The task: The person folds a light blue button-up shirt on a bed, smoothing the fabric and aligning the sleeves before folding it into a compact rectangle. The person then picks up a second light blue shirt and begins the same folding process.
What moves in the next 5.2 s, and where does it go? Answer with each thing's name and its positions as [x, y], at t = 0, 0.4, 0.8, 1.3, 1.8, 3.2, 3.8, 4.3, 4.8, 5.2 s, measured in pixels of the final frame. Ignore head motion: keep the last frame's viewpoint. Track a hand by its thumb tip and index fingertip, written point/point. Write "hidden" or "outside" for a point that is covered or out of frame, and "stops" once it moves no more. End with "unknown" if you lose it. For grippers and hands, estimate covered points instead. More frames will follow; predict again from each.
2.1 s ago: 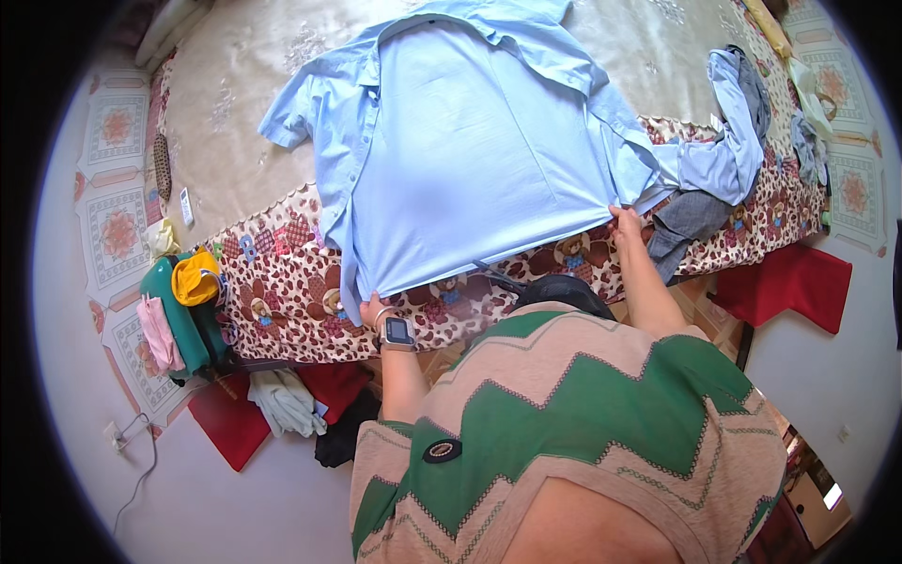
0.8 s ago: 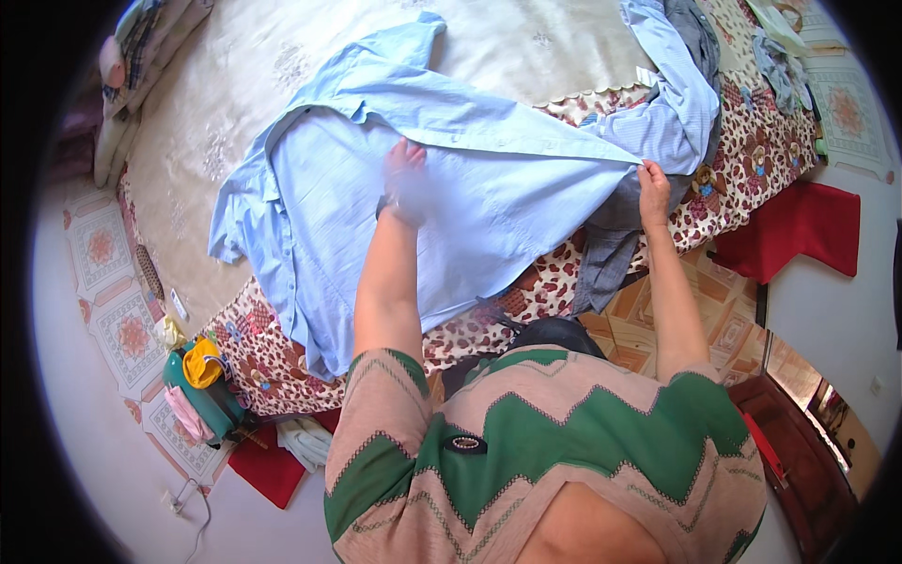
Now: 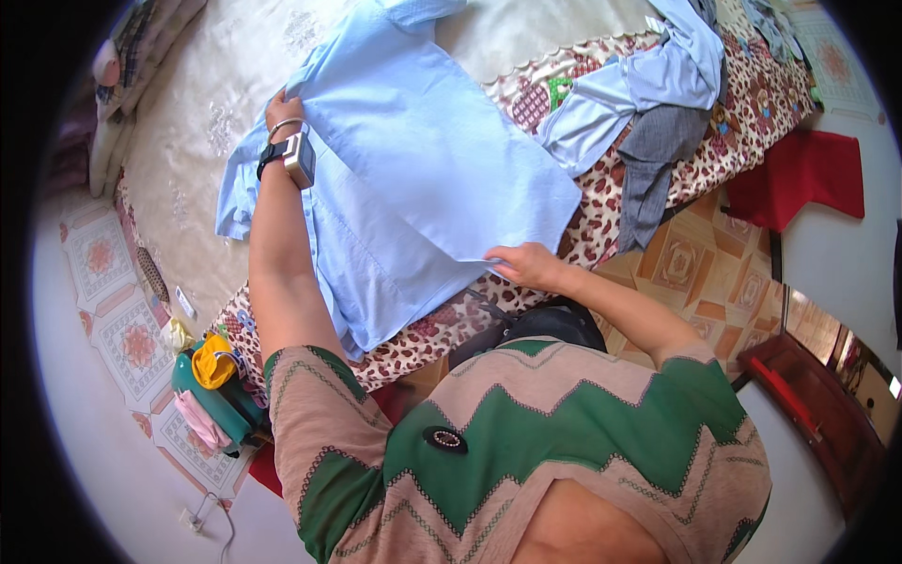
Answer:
light blue short-sleeved shirt: [411, 176] [400, 183] [396, 187] [392, 186] [395, 171] [381, 142] [393, 148] [398, 160] [404, 169] [404, 170]
left hand: [293, 99]/[290, 89] [370, 202]/[369, 194] [468, 279]/[458, 283] [471, 296]/[468, 297] [340, 129]/[338, 128] [291, 54]/[291, 50] [323, 79]/[319, 75] [307, 86]/[301, 86] [329, 107]/[328, 116] [350, 144]/[349, 149]
right hand: [498, 269]/[490, 259] [509, 235]/[503, 225] [551, 193]/[562, 183] [573, 209]/[579, 208] [525, 35]/[529, 39] outside [456, 8]/[455, 4] [479, 17]/[483, 10] [467, 59]/[471, 59] [495, 87]/[493, 82]

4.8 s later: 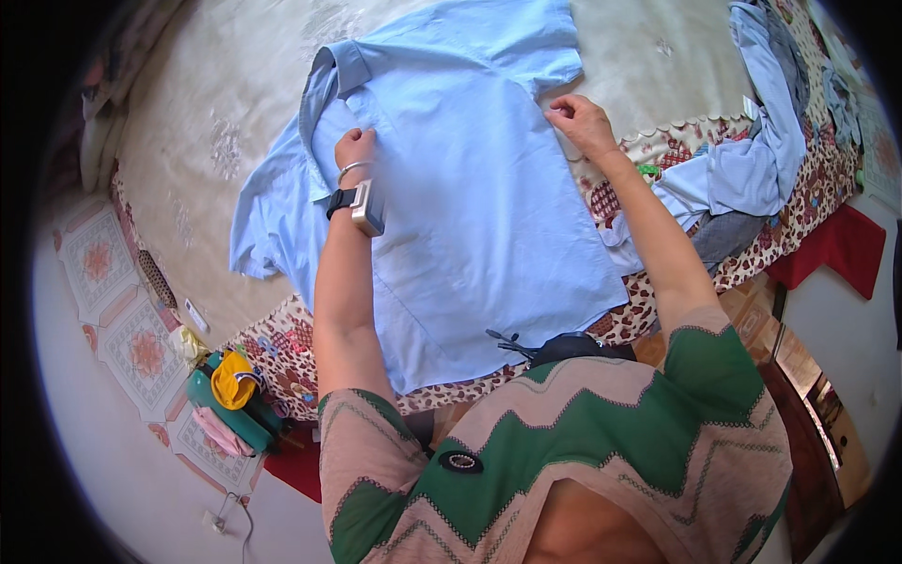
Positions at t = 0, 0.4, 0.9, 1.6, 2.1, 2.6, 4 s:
light blue short-sleeved shirt: [451, 204] [451, 204] [447, 223] [450, 239] [447, 229] [433, 233] [430, 273]
left hand: [370, 129]/[369, 139] [394, 177]/[391, 180] [491, 319]/[487, 325] [504, 334]/[501, 335] [511, 337]/[508, 337] [366, 368]/[364, 365] [448, 404]/[446, 405]
right hand: [555, 113]/[558, 112] [583, 161]/[581, 152] [622, 285]/[624, 274] [611, 285]/[615, 293] [618, 277]/[622, 285] [563, 193]/[565, 194] [289, 97]/[286, 100]

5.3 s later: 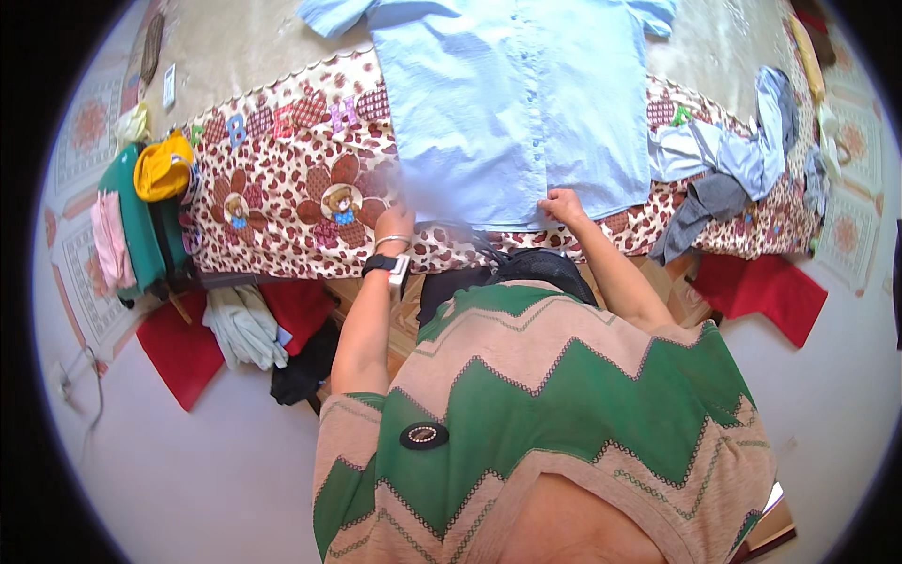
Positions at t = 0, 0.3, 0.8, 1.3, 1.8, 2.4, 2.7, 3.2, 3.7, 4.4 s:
light blue short-sleeved shirt: [514, 99] [505, 101] [508, 81] [491, 72] [482, 61] [479, 50] [490, 55] [492, 61] [498, 62] [496, 112]
left hand: [411, 208]/[406, 215] [399, 223]/[396, 228] [405, 185]/[398, 186] [302, 45]/[286, 43] [309, 30]/[306, 33] [299, 6]/[302, 4] [312, 16]/[314, 17] [319, 35]/[317, 37] [333, 86]/[336, 87] [392, 229]/[390, 223]
right hand: [539, 203]/[543, 208] [532, 219]/[540, 224] [547, 130]/[546, 139] outside outside outside outside outside outside/[524, 1] [542, 223]/[541, 221]

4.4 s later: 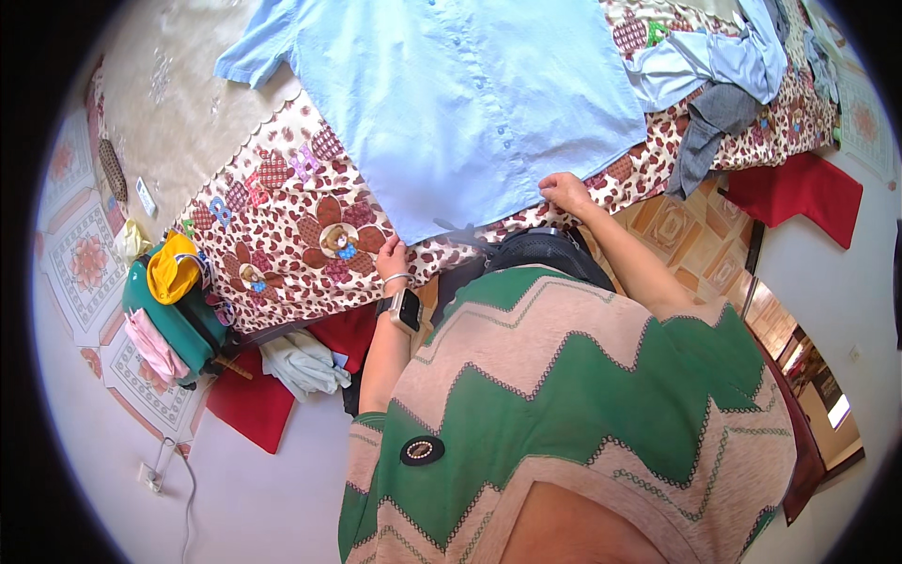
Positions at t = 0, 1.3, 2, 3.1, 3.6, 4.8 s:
light blue short-sleeved shirt: [458, 92] [456, 40] [451, 35] [457, 62] [420, 70] [425, 33]
left hand: [400, 242]/[397, 236] [424, 95]/[423, 88] outside outside [337, 78]/[322, 74] outside
right hand: [543, 191]/[542, 188] [626, 14]/[621, 14] outside [609, 144]/[608, 119] [552, 183]/[543, 174] outside

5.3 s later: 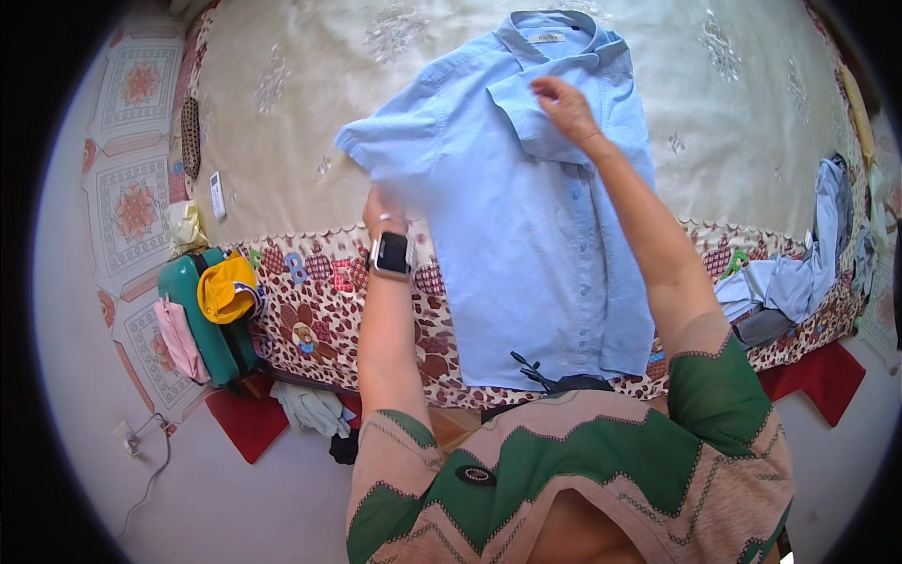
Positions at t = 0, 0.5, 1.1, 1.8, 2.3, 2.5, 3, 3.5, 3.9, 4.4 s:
light blue short-sleeved shirt: [536, 204] [533, 215] [542, 249] [576, 241] [570, 226] [579, 220] [566, 207] [567, 202] [574, 223] [567, 241]
left hand: [387, 185]/[384, 182] [458, 261]/[450, 242] [495, 380]/[489, 366] [519, 364]/[508, 354] [524, 362]/[517, 364] [529, 363]/[522, 365] [534, 375]/[531, 374] [535, 383]/[534, 382] [527, 374]/[525, 372] [526, 368]/[526, 368]
right hand: [541, 98]/[535, 85] [551, 120]/[527, 121] [510, 104]/[513, 81] [659, 239]/[662, 223] [645, 339]/[649, 337] [662, 273]/[663, 273] [480, 54]/[481, 47] [480, 79]/[468, 60] [571, 344]/[558, 326] [646, 347]/[650, 340]

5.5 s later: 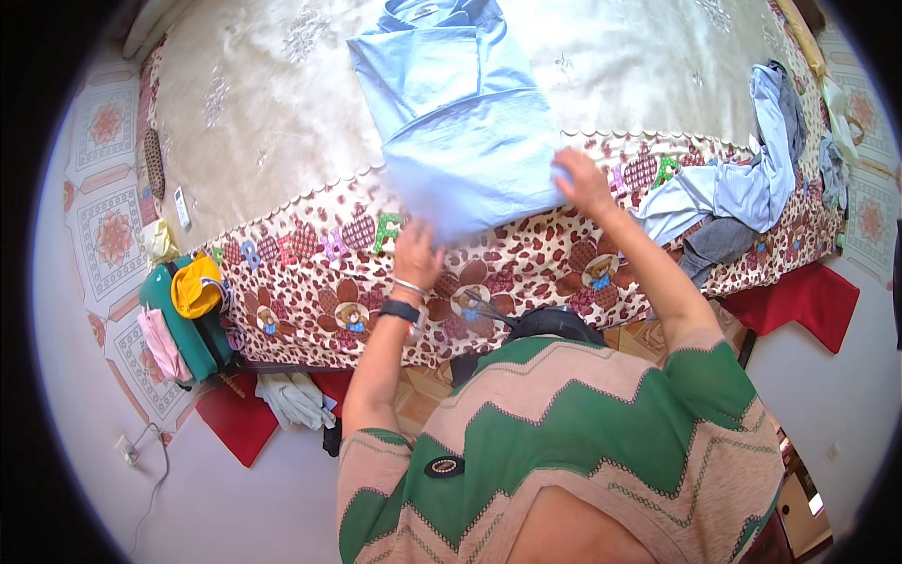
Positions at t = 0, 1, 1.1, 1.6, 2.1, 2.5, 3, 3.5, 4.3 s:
light blue short-sleeved shirt: [458, 120] [475, 182] [470, 170] [466, 162] [446, 98] [483, 14] stops
pale blue long-sleeved shirt: [740, 190] [740, 190] [740, 190] [740, 190] [740, 190] [740, 190] [740, 191] [773, 204] [566, 237]
left hand: [433, 241]/[429, 218] [410, 290]/[418, 279] [387, 233]/[396, 222] [399, 111]/[399, 95] [388, 64]/[387, 53] [440, 108]/[453, 82] [441, 301]/[442, 286] [440, 288]/[441, 274] [421, 289]/[421, 280]
right hand: [558, 172]/[556, 160] [576, 228]/[571, 232] [562, 172]/[555, 175] [501, 74]/[492, 59] [500, 32]/[490, 28] [586, 71]/[579, 56] [744, 205]/[747, 215] [773, 175]/[769, 165] [589, 205]/[586, 193]

